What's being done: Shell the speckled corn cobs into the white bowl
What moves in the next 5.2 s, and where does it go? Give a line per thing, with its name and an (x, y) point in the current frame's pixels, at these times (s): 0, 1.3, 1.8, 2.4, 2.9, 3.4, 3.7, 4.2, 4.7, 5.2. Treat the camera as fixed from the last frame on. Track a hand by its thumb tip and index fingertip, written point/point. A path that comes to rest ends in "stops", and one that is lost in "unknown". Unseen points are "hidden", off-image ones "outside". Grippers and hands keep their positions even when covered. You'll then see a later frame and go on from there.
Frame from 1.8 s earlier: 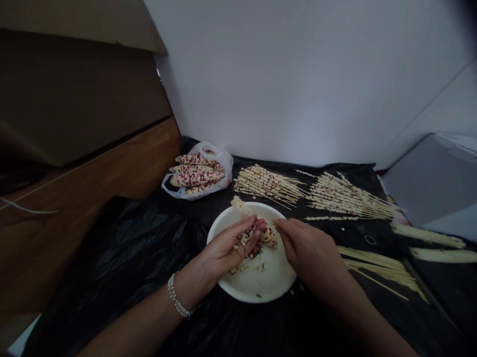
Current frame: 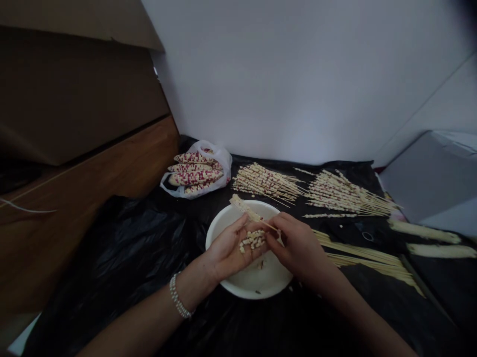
bamboo skewer with kernels: (309, 248) (321, 253) (323, 254) (326, 260) (327, 267) (326, 258) (321, 258) (326, 257) stops
handful of corn kernels: (253, 240) (236, 231) (238, 233) (242, 234) (249, 243) (246, 236) (249, 241) (238, 230) (242, 233) (241, 233)
left hand: (251, 216)/(270, 221) (241, 211)/(247, 203) (244, 216)/(249, 206) (249, 216)/(251, 210) (261, 226)/(261, 222) (253, 218)/(258, 216) (263, 227)/(264, 219) (245, 213)/(246, 207) stops
right hand: (269, 234)/(267, 238) (277, 230)/(266, 229) (277, 231)/(268, 232) (278, 235)/(267, 231) (275, 237)/(264, 233) (276, 228)/(268, 228) (272, 231)/(265, 233) (280, 231)/(272, 235) stops

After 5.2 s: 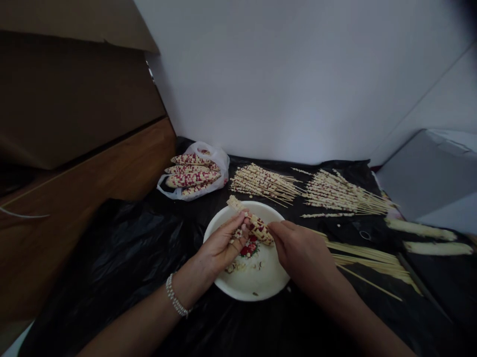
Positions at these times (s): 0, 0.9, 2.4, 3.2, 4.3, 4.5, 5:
bamboo skewer with kernels: (326, 259) (324, 262) (314, 251) (323, 253) (325, 259) stops
handful of corn kernels: (238, 234) (246, 239) (247, 250) (235, 232) (238, 235) stops
left hand: (245, 216)/(246, 210) (250, 219)/(257, 219) (263, 237)/(266, 230) (240, 214)/(244, 205) (244, 219)/(245, 209) (245, 217)/(247, 208) (247, 219)/(248, 213)
right hand: (279, 234)/(269, 236) (274, 234)/(267, 238) (268, 234)/(270, 238) (279, 231)/(271, 239) (278, 236)/(265, 233) stops

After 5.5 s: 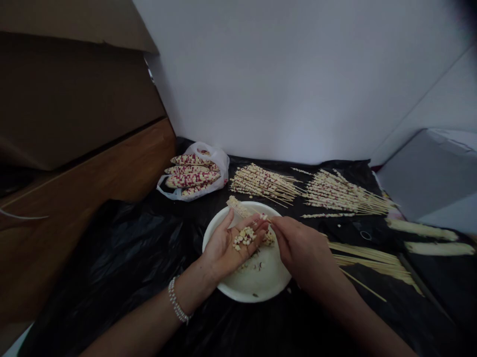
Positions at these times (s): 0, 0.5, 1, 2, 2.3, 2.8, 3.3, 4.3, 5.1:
bamboo skewer with kernels: (324, 258) (289, 255) (293, 249) (279, 255) (281, 255) (313, 252) (315, 253) (327, 256) (330, 258)
handful of corn kernels: (244, 237) (248, 238) (250, 240) (242, 245) (244, 244) (247, 253) (237, 232) stops
left hand: (235, 210)/(258, 216) (232, 211)/(264, 214) (236, 213)/(265, 215) (237, 213)/(268, 221) (239, 215)/(269, 222) (261, 235)/(263, 233) (246, 216)/(247, 213) stops
right hand: (275, 229)/(266, 229) (256, 245)/(249, 247) (263, 235)/(253, 234) (252, 248)/(247, 250) (254, 246)/(246, 250) (268, 231)/(267, 236) (273, 227)/(267, 235) (278, 232)/(271, 238) (281, 235)/(270, 238)

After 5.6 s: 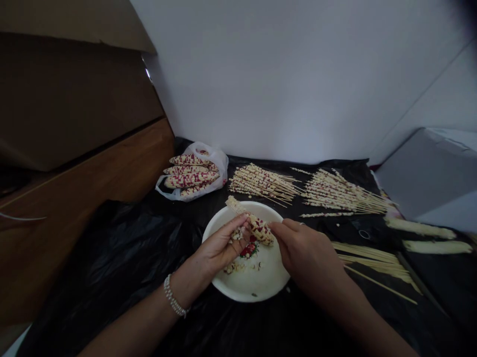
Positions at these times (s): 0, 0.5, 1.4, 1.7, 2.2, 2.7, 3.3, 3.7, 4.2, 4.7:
bamboo skewer with kernels: (334, 260) (342, 260) (347, 260) (348, 260) (347, 258) (336, 268) (330, 265) (295, 258) (285, 258) (298, 251)
handful of corn kernels: (236, 235) (237, 236) (237, 235) (238, 236) (239, 238) (241, 239) (245, 241) (248, 237) (246, 243) (251, 250)
left hand: (246, 220)/(247, 215) (246, 220)/(248, 213) (247, 221)/(248, 215) (247, 223)/(247, 215) (249, 223)/(250, 217) (250, 221)/(250, 220) (245, 217)/(257, 220) (230, 211)/(263, 215) (238, 215)/(271, 222) (249, 223)/(263, 226)
right hand: (281, 238)/(269, 237) (284, 237)/(271, 235) (289, 238)/(278, 240) (288, 237)/(277, 240) (287, 240)/(275, 240) (282, 241)/(268, 240) (278, 235)/(268, 236) (260, 244)/(253, 249) (246, 252)/(244, 251) (261, 237)/(257, 242)

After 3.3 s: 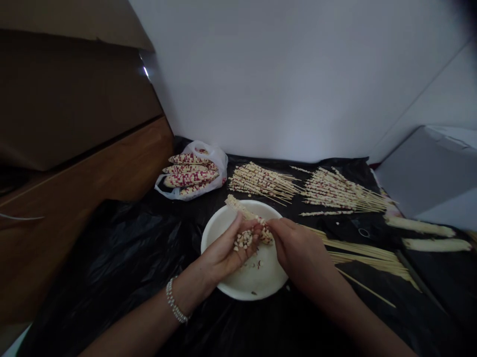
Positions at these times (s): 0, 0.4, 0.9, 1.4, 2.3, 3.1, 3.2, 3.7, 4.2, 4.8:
bamboo skewer with kernels: (328, 263) (293, 256) (284, 257) (296, 249) (305, 249) (323, 254) stops
handful of corn kernels: (244, 240) (246, 235) (244, 242) (249, 249) (247, 252) (233, 234) stops
left hand: (244, 215)/(256, 219) (229, 210)/(261, 213) (236, 214)/(269, 220) (248, 221)/(261, 225) (262, 240)/(262, 231) (240, 214)/(241, 211) (240, 215)/(241, 211) (240, 216)/(241, 213) (238, 215)/(241, 209) (242, 216)/(243, 214)
right hand: (276, 233)/(266, 235) (258, 242)/(252, 248) (244, 250)/(243, 249) (260, 235)/(255, 241) (268, 234)/(265, 240) (275, 228)/(265, 232) (275, 228)/(266, 233) stops

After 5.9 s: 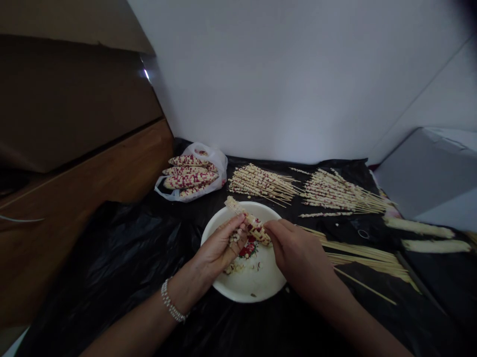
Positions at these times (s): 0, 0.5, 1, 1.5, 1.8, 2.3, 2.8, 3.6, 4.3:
half-shelled speckled corn cob: (251, 222) (251, 222) (251, 222) (253, 223) (251, 210) (263, 211) (259, 214) (255, 217) (250, 220)
bamboo skewer with kernels: (323, 262) (325, 254) (329, 246) (325, 244) (309, 232) (299, 216) hidden hidden hidden
handful of corn kernels: (235, 238) (240, 246) (247, 268) stops
left hand: (244, 219)/(242, 215) (254, 226)/(259, 224) (242, 226)/(241, 225) (254, 220)/(252, 219) (249, 206)/(252, 205) (255, 210)/(261, 219) (254, 210)/(255, 224) (250, 209)/(256, 227) (254, 211)/(253, 235)
right hand: (274, 234)/(263, 234) (275, 226)/(268, 229) (283, 221)/(278, 221) (282, 221)/(282, 229) (272, 222)/(271, 220) (275, 226)/(275, 230) (266, 230)/(262, 226) (265, 234)/(258, 222) (264, 238)/(256, 217)

